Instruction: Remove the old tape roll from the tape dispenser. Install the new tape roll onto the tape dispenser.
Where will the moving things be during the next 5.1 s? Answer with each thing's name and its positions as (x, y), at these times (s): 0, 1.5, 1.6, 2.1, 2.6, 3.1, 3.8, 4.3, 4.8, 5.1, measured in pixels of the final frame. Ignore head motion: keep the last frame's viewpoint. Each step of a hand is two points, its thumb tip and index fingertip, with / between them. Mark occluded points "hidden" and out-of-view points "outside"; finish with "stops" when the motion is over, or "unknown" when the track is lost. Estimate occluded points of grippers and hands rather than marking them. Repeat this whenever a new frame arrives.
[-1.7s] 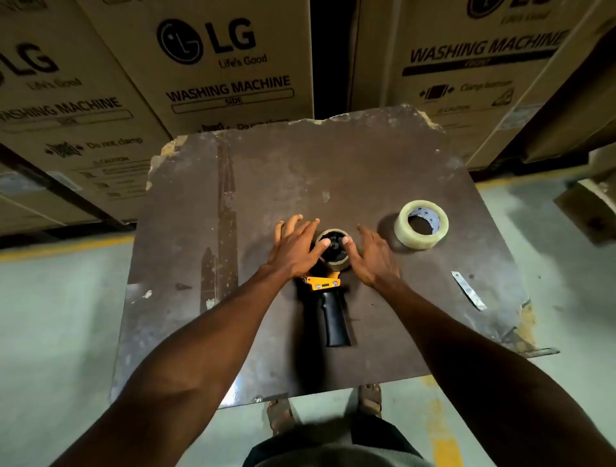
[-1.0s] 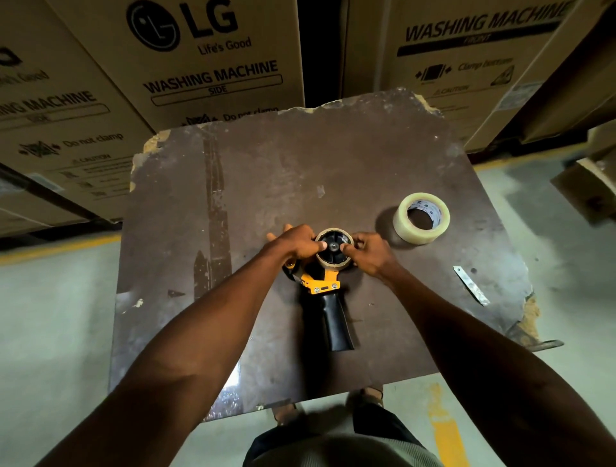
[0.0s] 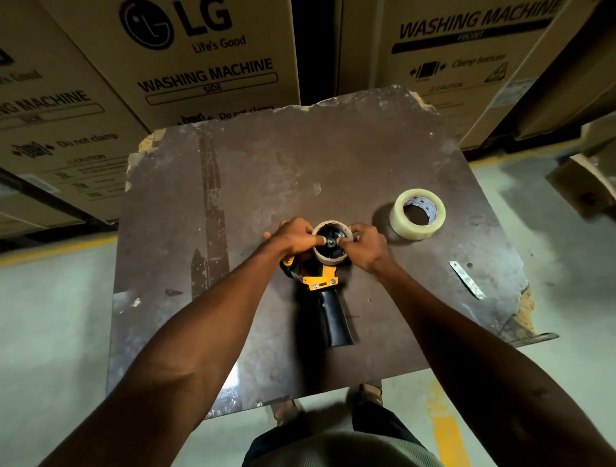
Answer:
empty cardboard tape core: (332, 242) (337, 237) (337, 237) (388, 254) (475, 306) stops
full clear tape roll: (418, 214) (418, 214) (418, 214) (418, 214) (418, 214) (418, 214) (417, 213) (411, 216) (405, 211) (390, 220)
left hand: (329, 240)/(317, 246) (333, 256)/(331, 220) (333, 253)/(328, 216) (376, 273)/(370, 228) (444, 293)/(431, 252) (431, 275)/(419, 244) (409, 215)/(392, 194) (404, 212)/(392, 194) (423, 210)/(397, 180) (409, 238)/(385, 185)
right hand: (340, 241)/(341, 235) (328, 260)/(342, 217) (329, 259)/(343, 215) (383, 280)/(404, 231) (479, 332)/(502, 289) (476, 285)/(495, 255) (426, 201)/(437, 183) (428, 199)/(422, 191) (425, 211)/(410, 211) (407, 215)/(384, 229)

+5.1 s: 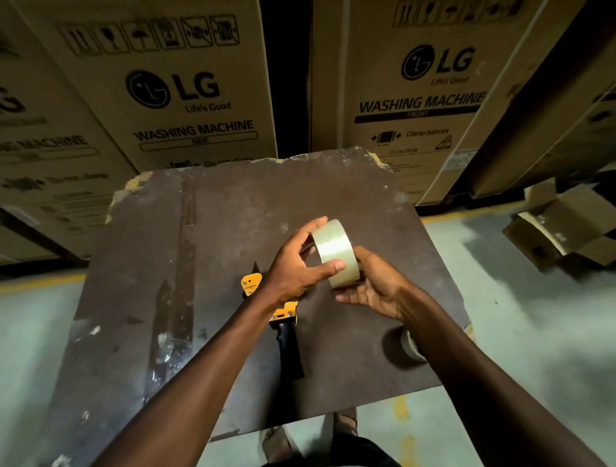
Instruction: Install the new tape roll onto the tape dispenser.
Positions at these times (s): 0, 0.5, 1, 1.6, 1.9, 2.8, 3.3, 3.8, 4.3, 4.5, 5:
full clear tape roll: (336, 253) (318, 267) (344, 262) (340, 268) (326, 272) (338, 272) (328, 273) (302, 274) (296, 272) (294, 273) (290, 276)
left hand: (342, 265)/(326, 221) (315, 257)/(311, 233) (354, 255)/(345, 230) (338, 243)/(334, 241) (320, 241)/(318, 243) (323, 262)/(320, 253) (299, 261)/(300, 256) (256, 266)/(255, 263) (256, 287)/(257, 286) (253, 289)/(254, 285) (252, 299)/(253, 297)
right hand: (345, 247)/(328, 259) (322, 274)/(313, 249) (358, 280)/(341, 236) (342, 279)/(337, 231) (323, 288)/(326, 234) (346, 301)/(330, 235) (335, 301)/(314, 241) (301, 303)/(284, 242) (300, 299)/(286, 241) (301, 298)/(279, 246) (299, 302)/(274, 251)

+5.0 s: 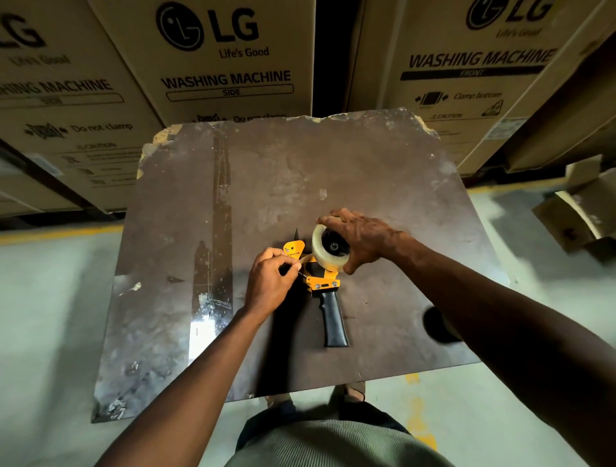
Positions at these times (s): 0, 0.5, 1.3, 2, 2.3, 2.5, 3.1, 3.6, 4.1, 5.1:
left hand: (298, 267)/(298, 265) (299, 265)/(300, 266) (306, 251)/(300, 237) (321, 251)/(324, 228) (319, 250)/(324, 228) (320, 253)/(328, 236) (320, 256)/(322, 232) (291, 253)/(289, 240) (289, 273)/(287, 271) (316, 268)/(313, 271)
right hand: (345, 273)/(320, 219) (339, 270)/(316, 219) (339, 255)/(343, 225) (356, 247)/(354, 239) (356, 246)/(352, 240) (353, 249)/(350, 244) (352, 253)/(351, 245) (353, 240)/(351, 242) (299, 278)/(301, 276) (337, 284)/(339, 230)

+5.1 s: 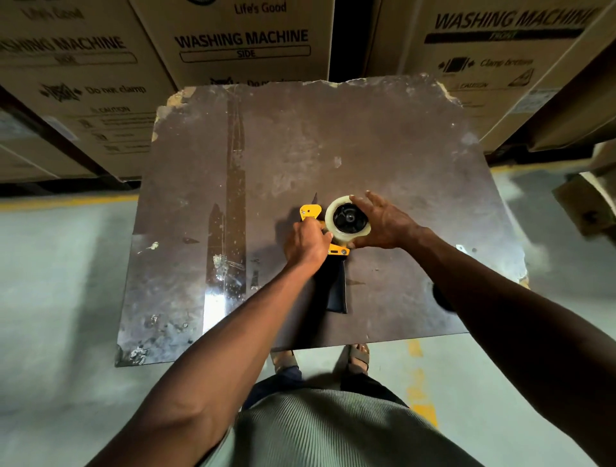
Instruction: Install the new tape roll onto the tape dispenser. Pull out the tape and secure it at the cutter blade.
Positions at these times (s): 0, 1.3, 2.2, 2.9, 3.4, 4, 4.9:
yellow and black tape dispenser: (335, 249) (330, 250) (338, 245) (342, 250) (345, 262) (353, 262) (354, 269)
full clear tape roll: (348, 219) (348, 220) (356, 215) (351, 218) (350, 226) (353, 226) (352, 232)
left hand: (329, 232)/(326, 235) (316, 239)/(314, 249) (299, 237)/(299, 236) (273, 255)/(270, 259) (281, 240)/(280, 239) (302, 228)/(300, 228) (304, 247)/(306, 256)
right hand: (349, 249)/(354, 196) (340, 245)/(368, 221) (331, 264)/(334, 267) (337, 271)/(341, 271) (349, 280)/(353, 279) (354, 282)/(360, 282) (355, 288)/(362, 283)

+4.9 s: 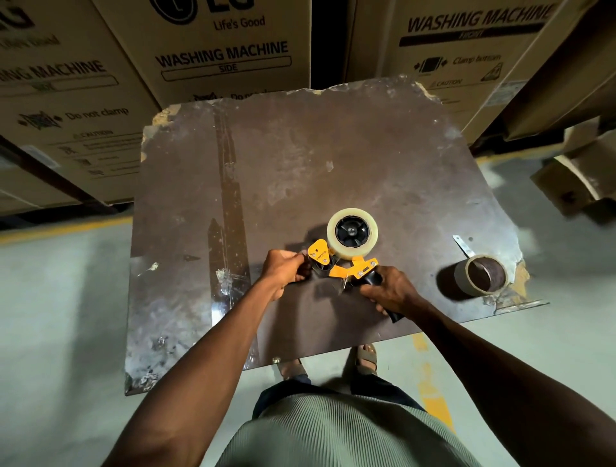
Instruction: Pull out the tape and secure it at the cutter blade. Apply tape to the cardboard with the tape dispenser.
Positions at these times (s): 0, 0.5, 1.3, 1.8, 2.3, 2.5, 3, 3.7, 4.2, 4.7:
yellow and black tape dispenser: (358, 269) (359, 268) (358, 268) (356, 268) (357, 269) (357, 268) (360, 268) (396, 294) (396, 332) (385, 339)
full clear tape roll: (352, 233) (356, 233) (355, 233) (356, 231) (357, 230) (357, 230) (355, 232) (396, 252) (404, 292) (391, 305)
left hand: (307, 253)/(309, 261) (306, 275)/(304, 256) (304, 258)/(305, 254) (318, 246)/(313, 267) (322, 247)/(320, 253) (317, 248)/(317, 256) (314, 246)/(311, 254) (332, 274)/(332, 274) (339, 291)/(342, 291) (327, 293)/(341, 286)
right hand: (362, 288)/(367, 282) (361, 287)/(366, 284) (359, 288)/(364, 287) (350, 282)/(347, 260) (338, 279)/(340, 274) (336, 271)/(339, 272) (365, 283)/(379, 287) (402, 319)/(403, 317) (411, 355)/(420, 355) (400, 363)/(406, 357)

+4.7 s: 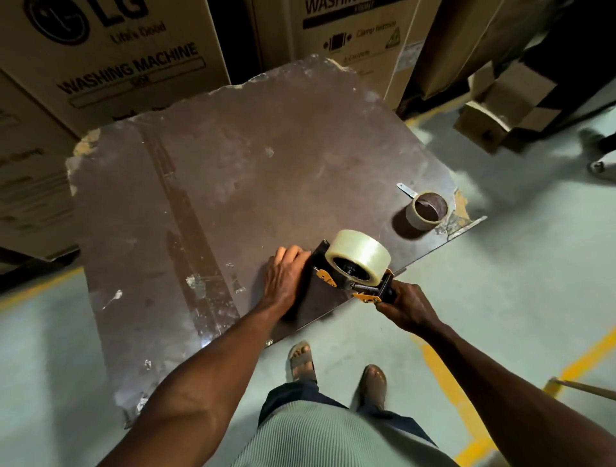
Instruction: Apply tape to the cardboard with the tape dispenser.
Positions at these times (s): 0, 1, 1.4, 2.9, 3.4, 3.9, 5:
yellow and black tape dispenser: (361, 288) (365, 293) (377, 301) (403, 320) (403, 326) (395, 315) (435, 326)
full clear tape roll: (358, 257) (363, 262) (376, 277) (405, 302) (407, 314) (394, 309) (435, 319)
left hand: (299, 266)/(310, 256) (333, 299)/(314, 262) (349, 299)/(324, 258) (331, 305)/(342, 266) (333, 308)/(347, 269) (334, 309)/(348, 268) (346, 305)/(361, 282)
right hand: (381, 306)/(384, 297) (383, 309)/(389, 307) (400, 316)/(400, 308) (416, 339)/(415, 332) (419, 351)/(416, 340) (413, 338)/(413, 333) (450, 356)/(457, 362)

